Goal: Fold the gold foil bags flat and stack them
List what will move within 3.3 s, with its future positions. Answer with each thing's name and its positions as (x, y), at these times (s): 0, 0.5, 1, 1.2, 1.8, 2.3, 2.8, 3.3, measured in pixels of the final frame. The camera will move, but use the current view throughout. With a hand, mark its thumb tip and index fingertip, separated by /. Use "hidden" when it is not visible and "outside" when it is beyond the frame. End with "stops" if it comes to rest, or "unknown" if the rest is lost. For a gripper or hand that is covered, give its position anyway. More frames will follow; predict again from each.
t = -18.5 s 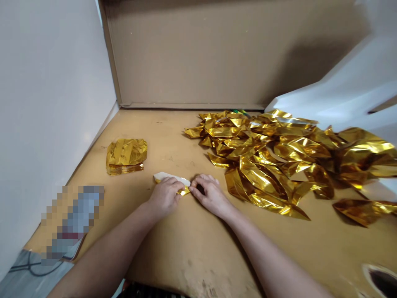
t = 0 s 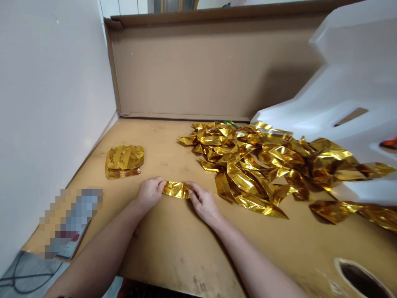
gold foil bag with white inner side: (176, 190) (176, 190) (176, 191) (177, 191) (177, 188) (181, 176) (237, 166) hidden
left hand: (162, 181)/(164, 187) (162, 182)/(165, 185) (163, 182)/(165, 186) (163, 182)/(165, 186) (164, 179)/(166, 182) (161, 173)/(162, 173) (136, 169)/(140, 157) (134, 166)/(137, 164)
right hand: (189, 189)/(180, 184) (188, 190)/(180, 184) (188, 190)/(179, 184) (188, 190)/(178, 184) (189, 188)/(181, 182) (193, 180)/(191, 183) (229, 169)/(235, 157) (184, 193)/(178, 185)

